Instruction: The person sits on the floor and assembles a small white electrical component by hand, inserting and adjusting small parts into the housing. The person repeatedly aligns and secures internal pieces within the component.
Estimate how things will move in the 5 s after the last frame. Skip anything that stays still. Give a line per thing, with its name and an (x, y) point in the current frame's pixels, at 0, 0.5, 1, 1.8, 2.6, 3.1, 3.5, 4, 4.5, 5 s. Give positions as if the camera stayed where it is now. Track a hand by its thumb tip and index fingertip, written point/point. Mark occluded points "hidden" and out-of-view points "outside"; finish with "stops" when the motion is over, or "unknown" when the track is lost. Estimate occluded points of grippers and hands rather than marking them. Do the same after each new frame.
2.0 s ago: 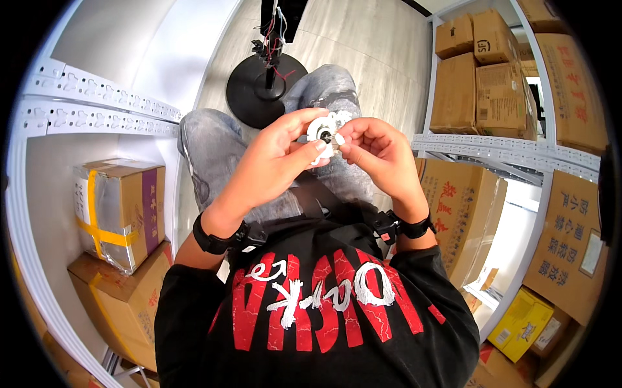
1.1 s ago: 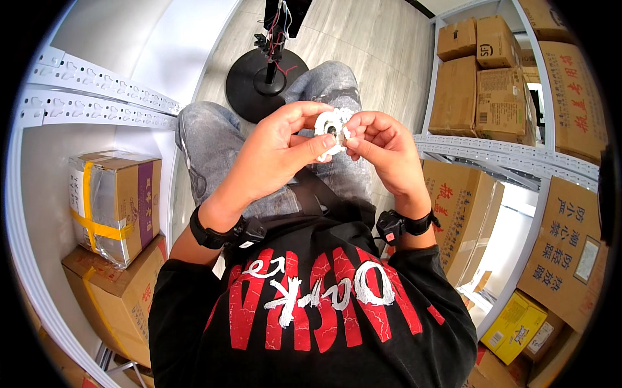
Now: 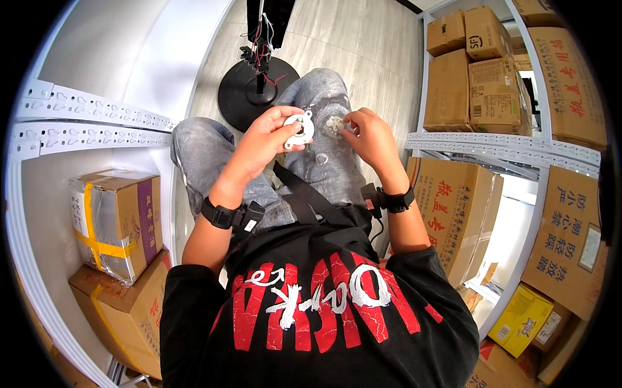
white round plastic housing: (298, 129) (298, 131) (299, 131) (301, 136) (306, 139) (308, 140) stops
small metal contact piece: hidden hidden (350, 130) (359, 126) (333, 143) (319, 146) stops
left hand: (298, 124)/(304, 115) (297, 126)/(304, 115) (295, 128)/(305, 114) (299, 142)/(308, 117) (306, 150)/(312, 120) (308, 151)/(315, 120) (311, 151)/(316, 121) (312, 154)/(313, 120) (316, 157)/(315, 115) (316, 159)/(315, 116)
right hand: (344, 132)/(347, 122) (344, 130)/(346, 125) (350, 128)/(350, 126) (366, 131)/(365, 124) (341, 152)/(343, 141) (328, 156)/(328, 147) (329, 153)/(328, 144) (335, 151)/(336, 144) (332, 147)/(329, 143) (329, 150)/(328, 145)

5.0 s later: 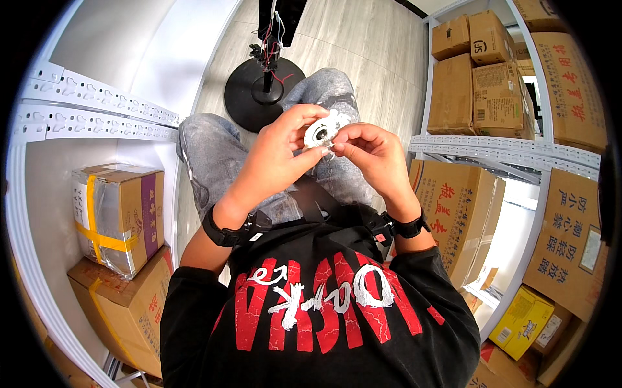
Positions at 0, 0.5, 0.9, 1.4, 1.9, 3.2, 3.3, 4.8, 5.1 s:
white round plastic housing: (321, 133) (320, 134) (320, 134) (317, 136) (313, 141) stops
left hand: (324, 153)/(325, 112) (325, 153)/(324, 111) (325, 152)/(326, 113) (323, 150)/(324, 118) (320, 153)/(323, 125) (319, 162)/(328, 128) (321, 161)/(329, 130) (322, 165)/(331, 127) (322, 167)/(332, 128)
right hand: (337, 145)/(336, 141) (337, 147)/(336, 143) (336, 147)/(335, 142) (332, 147)/(338, 140) (328, 153)/(335, 146) (334, 161)/(344, 154) (334, 161)/(344, 155) (340, 164)/(334, 148) (337, 164)/(333, 149)

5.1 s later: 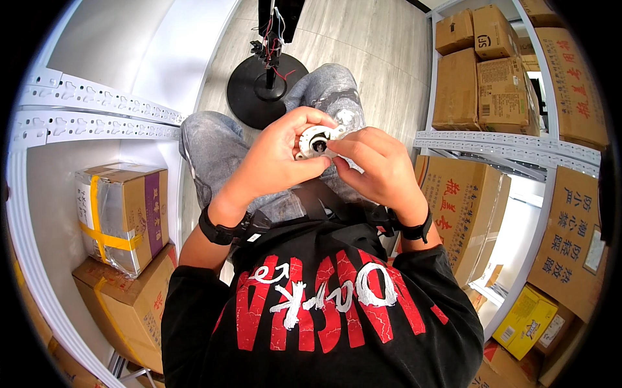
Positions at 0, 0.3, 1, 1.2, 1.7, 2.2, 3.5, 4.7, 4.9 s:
white round plastic housing: (317, 143) (316, 142) (315, 146) (318, 143) (316, 139) (325, 128) (348, 130) (332, 117) (334, 119)
left hand: (324, 165)/(334, 125) (323, 163)/(332, 124) (322, 164)/(335, 136) (317, 160)/(333, 137) (320, 155)/(330, 124) (317, 125)/(335, 108) (336, 116)/(362, 114) (322, 125)/(340, 92) (324, 127)/(341, 91)
right hand: (340, 161)/(335, 146) (339, 162)/(333, 147) (335, 166)/(333, 154) (334, 166)/(330, 153) (338, 159)/(336, 145) (343, 150)/(345, 129) (361, 158)/(367, 131) (360, 164)/(359, 137) (363, 159)/(364, 123)

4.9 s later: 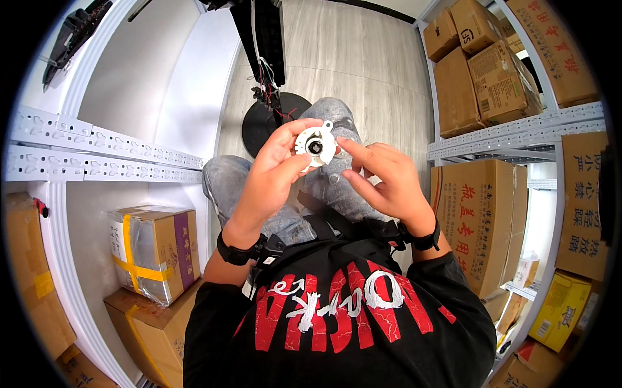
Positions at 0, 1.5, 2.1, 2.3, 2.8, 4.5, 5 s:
white round plastic housing: (316, 146) (315, 151) (309, 157) (308, 155) (309, 153) (300, 155) (299, 152)
left hand: (308, 154)/(318, 122) (307, 157)/(319, 126) (301, 164)/(311, 136) (304, 164)/(309, 135) stops
right hand: (349, 176)/(340, 144) (339, 185)/(332, 140) (334, 196)/(327, 151) (333, 195)/(329, 151) (333, 194)/(327, 149) (352, 151)/(350, 147) (349, 149)/(350, 149)

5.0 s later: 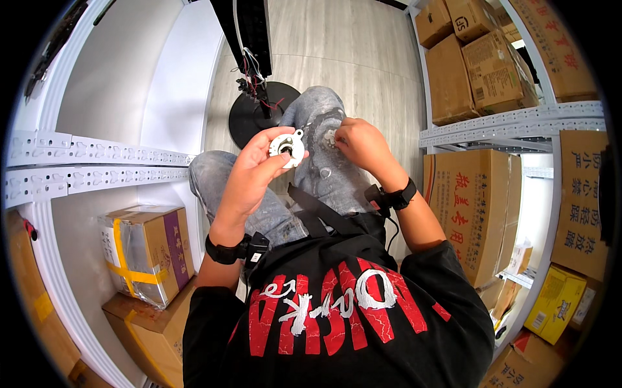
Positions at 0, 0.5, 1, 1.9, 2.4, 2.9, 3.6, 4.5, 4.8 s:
white round plastic housing: (287, 149) (290, 146) (302, 149) (303, 152) (303, 152) (303, 151) (304, 151) (306, 156) (307, 156)
small white insert piece: (335, 137) (335, 138) (309, 167) (311, 164) (312, 164) (312, 165) (314, 164) (318, 170) (319, 169)
left hand: (286, 153)/(293, 130) (283, 159)/(292, 124) (305, 168)/(305, 124) (306, 169)/(306, 127) (307, 169)/(306, 127) (307, 169)/(305, 128) (308, 171)/(305, 125) (311, 172)/(312, 133) (312, 174)/(313, 132)
right hand: (340, 141)/(341, 141) (346, 141)/(346, 139) (317, 168)/(318, 162) (319, 169)/(321, 162) (321, 170)/(322, 161) (320, 170)/(321, 161) (323, 169)/(322, 161) (331, 177)/(325, 172) (332, 173)/(324, 171)

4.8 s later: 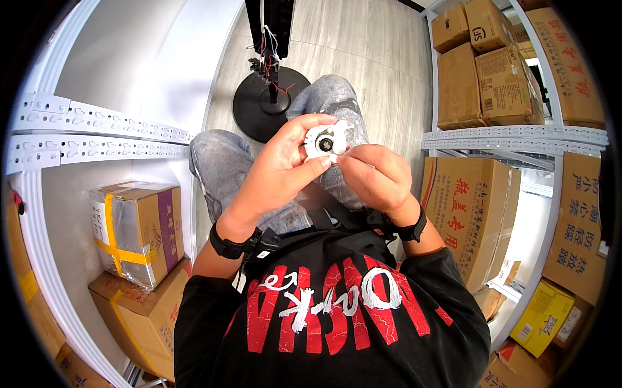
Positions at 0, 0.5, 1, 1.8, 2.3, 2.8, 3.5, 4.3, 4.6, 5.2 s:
white round plastic housing: (326, 143) (324, 145) (325, 149) (324, 150) (323, 149) (324, 150) (321, 149) (318, 146) (312, 145) (301, 146)
left hand: (329, 161)/(334, 119) (326, 157)/(334, 124) (326, 163)/(335, 129) (325, 160)/(333, 130) (324, 157)/(333, 129) (325, 159)/(334, 130) (321, 157)/(330, 130) (323, 159)/(328, 122) (317, 158)/(324, 123) (305, 159)/(309, 124)
right hand: (347, 163)/(343, 160) (345, 159)/(344, 153) (340, 160)/(340, 152) (341, 162)/(338, 154) (342, 161)/(339, 152) (340, 161)/(339, 152) (341, 163)/(333, 154) (359, 159)/(354, 148) (376, 140)/(377, 128) (356, 138)/(353, 128)

